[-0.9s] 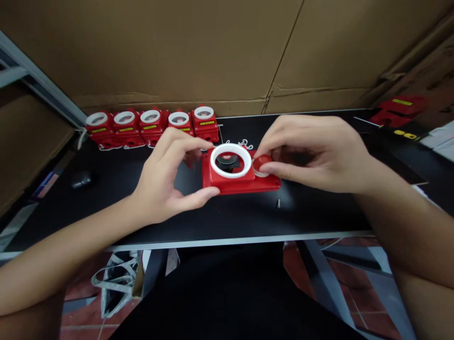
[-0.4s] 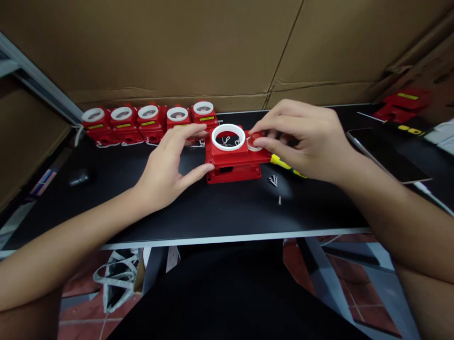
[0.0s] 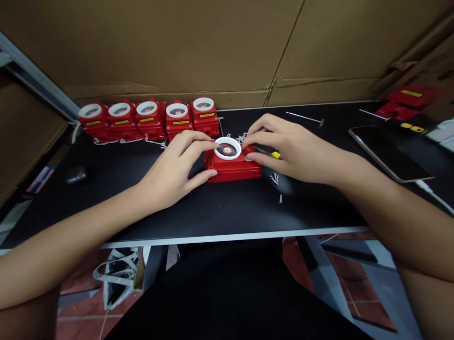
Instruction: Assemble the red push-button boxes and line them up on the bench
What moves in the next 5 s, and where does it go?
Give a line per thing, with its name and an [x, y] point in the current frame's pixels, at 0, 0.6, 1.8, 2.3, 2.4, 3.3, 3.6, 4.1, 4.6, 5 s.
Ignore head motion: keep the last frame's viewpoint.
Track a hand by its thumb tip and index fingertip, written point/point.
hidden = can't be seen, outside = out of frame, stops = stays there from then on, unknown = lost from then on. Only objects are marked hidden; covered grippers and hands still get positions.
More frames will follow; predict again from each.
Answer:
red box lid with white ring and button: [233, 155] [230, 164] stops
small silver screw: [274, 178] [274, 178] [274, 178] [274, 178] [274, 178] [274, 178] [273, 179] [266, 172] [260, 171] [258, 172]
left hand: [211, 171]/[219, 149] [212, 181]/[221, 164] [214, 185]/[218, 148] [215, 188]/[215, 139] [215, 187]/[216, 140] [217, 184]/[217, 144] [217, 186]/[217, 144] [215, 188]/[215, 144] [215, 189]/[217, 146] [214, 188]/[218, 146]
right hand: [247, 157]/[238, 152] [240, 186]/[231, 162] [243, 189]/[235, 158] [279, 164]/[296, 162] [277, 173]/[294, 166] [272, 174]/[281, 176] [271, 176]/[278, 178] [270, 172]/[276, 174] [258, 178]/[264, 175] [259, 175]/[259, 175]

